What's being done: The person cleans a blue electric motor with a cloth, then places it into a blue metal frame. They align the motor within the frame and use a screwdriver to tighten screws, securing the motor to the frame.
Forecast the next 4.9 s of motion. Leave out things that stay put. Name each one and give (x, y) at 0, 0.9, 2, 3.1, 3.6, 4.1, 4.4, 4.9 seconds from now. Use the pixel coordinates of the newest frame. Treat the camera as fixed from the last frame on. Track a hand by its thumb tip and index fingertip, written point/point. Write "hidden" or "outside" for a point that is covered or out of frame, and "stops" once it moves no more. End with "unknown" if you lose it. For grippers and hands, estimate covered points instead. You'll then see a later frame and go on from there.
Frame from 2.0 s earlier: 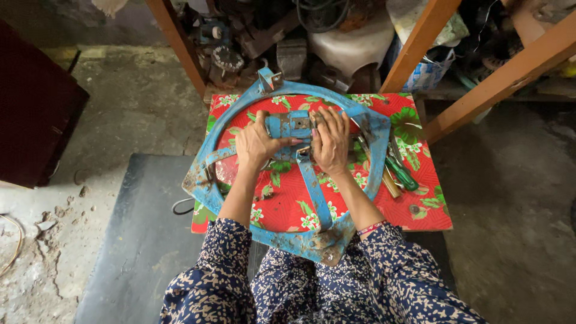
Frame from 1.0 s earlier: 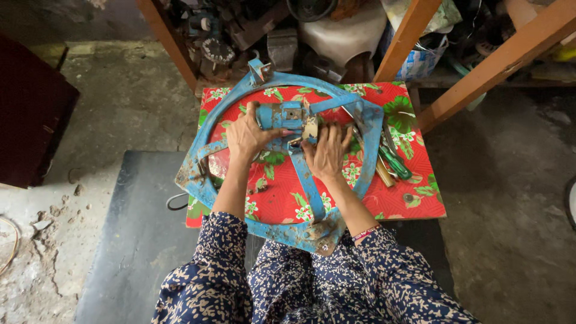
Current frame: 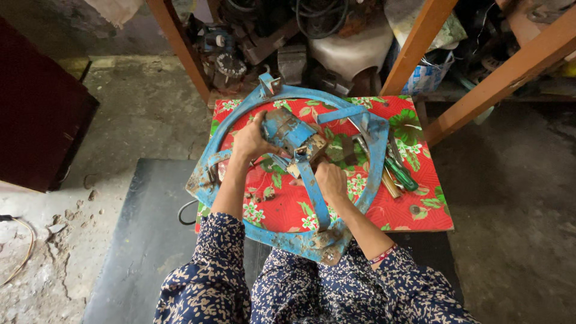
left hand: (278, 155)/(262, 110) (289, 148)/(260, 113) (293, 135)/(258, 128) (292, 132)/(252, 116) (291, 134)/(259, 106) (289, 133)/(254, 106) (287, 154)/(266, 137) (276, 152)/(269, 144)
right hand: (293, 185)/(322, 176) (313, 174)/(318, 168) (325, 156)/(326, 146) (310, 131)/(322, 128) (305, 148)/(319, 122) (305, 151)/(323, 119) (303, 151)/(323, 119) (308, 161)/(323, 136)

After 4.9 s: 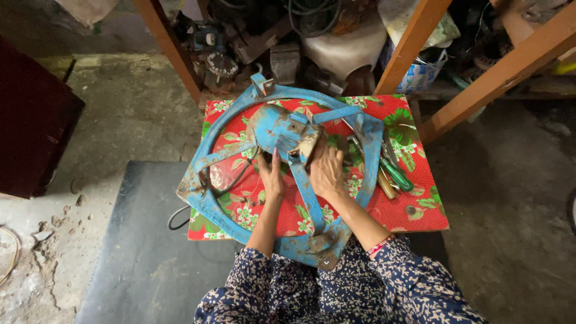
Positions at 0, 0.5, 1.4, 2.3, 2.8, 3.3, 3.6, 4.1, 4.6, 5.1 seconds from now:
blue electric motor: (284, 134) (279, 135) (282, 131) (282, 133) (283, 133) (282, 132) (285, 130) (285, 132) (287, 133) (298, 137)
left hand: (274, 154)/(266, 145) (261, 147)/(266, 141) (275, 124)/(275, 123) (278, 142)/(280, 137) (280, 139)/(281, 133) (270, 130)/(272, 132) (275, 143)/(258, 139) (269, 131)/(248, 122) (267, 136)/(255, 125) (267, 133)/(280, 120)
right hand: (306, 163)/(322, 138) (289, 180)/(303, 159) (293, 134)/(312, 115) (302, 157)/(303, 118) (299, 155)/(306, 120) (304, 175)/(310, 127) (311, 159)/(321, 124) (313, 152)/(319, 130) (313, 145)/(313, 145) (303, 113)/(329, 129)

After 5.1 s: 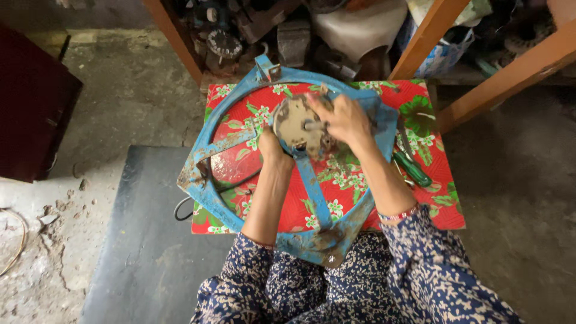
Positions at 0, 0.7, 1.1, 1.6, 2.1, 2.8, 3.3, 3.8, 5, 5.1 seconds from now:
blue electric motor: (302, 126) (297, 100) (296, 99) (293, 107) (291, 106) (297, 110) stops
left hand: (269, 121)/(283, 106) (268, 96)/(265, 87) (259, 93)/(256, 86) (258, 114)/(251, 106) (263, 122)/(266, 127) (298, 92)/(289, 83) (289, 63)/(296, 63) (295, 86)/(297, 72) (294, 141)/(269, 72) (293, 144)/(271, 74)
right hand: (309, 100)/(336, 117) (328, 107)/(327, 100) (332, 109)/(316, 101) (320, 117)/(312, 113) (322, 116)/(314, 111) (323, 114)/(310, 122) (324, 117)/(312, 108) (334, 118)/(333, 114) (283, 72)/(288, 80) (285, 76)/(292, 81)

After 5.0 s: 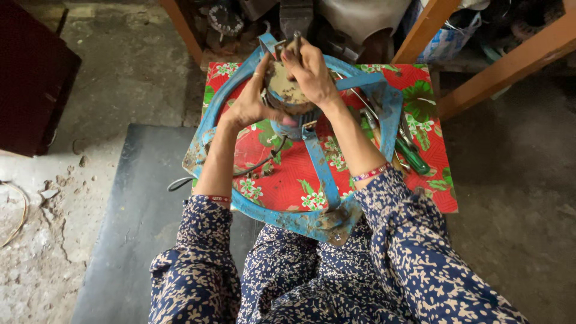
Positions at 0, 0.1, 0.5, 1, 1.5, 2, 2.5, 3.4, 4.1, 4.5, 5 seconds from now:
left hand: (290, 124)/(268, 51) (289, 128)/(270, 54) (295, 105)/(266, 59) (294, 93)/(267, 56) (298, 95)/(269, 73) (303, 96)/(268, 81) (313, 88)/(274, 84) (307, 98)/(266, 73) (299, 171)/(298, 157) (299, 172)/(309, 161) (301, 172)/(311, 166)
right hand: (282, 52)/(287, 60) (283, 56)/(290, 61) (279, 57)/(279, 54) (307, 141)/(318, 146) (288, 131)/(299, 143) (288, 130)/(299, 143) (287, 131)/(297, 143) (287, 138)/(294, 144) (290, 131)/(298, 143) stops

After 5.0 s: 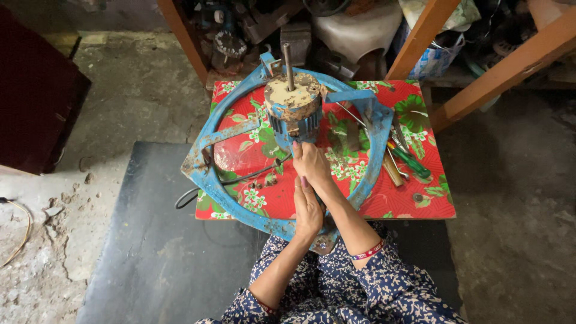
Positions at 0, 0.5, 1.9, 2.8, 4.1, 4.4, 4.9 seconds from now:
left hand: (305, 179)/(314, 174) (304, 179)/(313, 176) (304, 179)/(320, 193) (310, 182)/(324, 191) (272, 158)/(266, 155) stops
right hand: (294, 142)/(300, 152) (293, 143)/(298, 153) (287, 146)/(282, 95) (268, 125)/(279, 92) (342, 143)/(368, 122) (343, 141)/(370, 121) (344, 137)/(370, 123)

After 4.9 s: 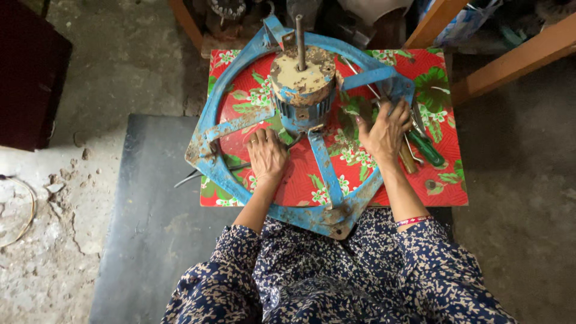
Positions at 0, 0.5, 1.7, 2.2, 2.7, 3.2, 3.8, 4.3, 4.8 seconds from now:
left hand: (280, 142)/(272, 135) (250, 138)/(256, 137) (287, 179)/(285, 164) (290, 173)/(290, 163) (302, 170)/(305, 168) (319, 165)/(316, 159) stops
right hand: (356, 118)/(386, 102) (357, 118)/(385, 103) (355, 122)/(381, 108) (355, 123)/(380, 110) (308, 157)/(315, 158) (322, 143)/(314, 157) (363, 125)/(361, 128) (420, 117)/(419, 112) (424, 116)/(425, 111)

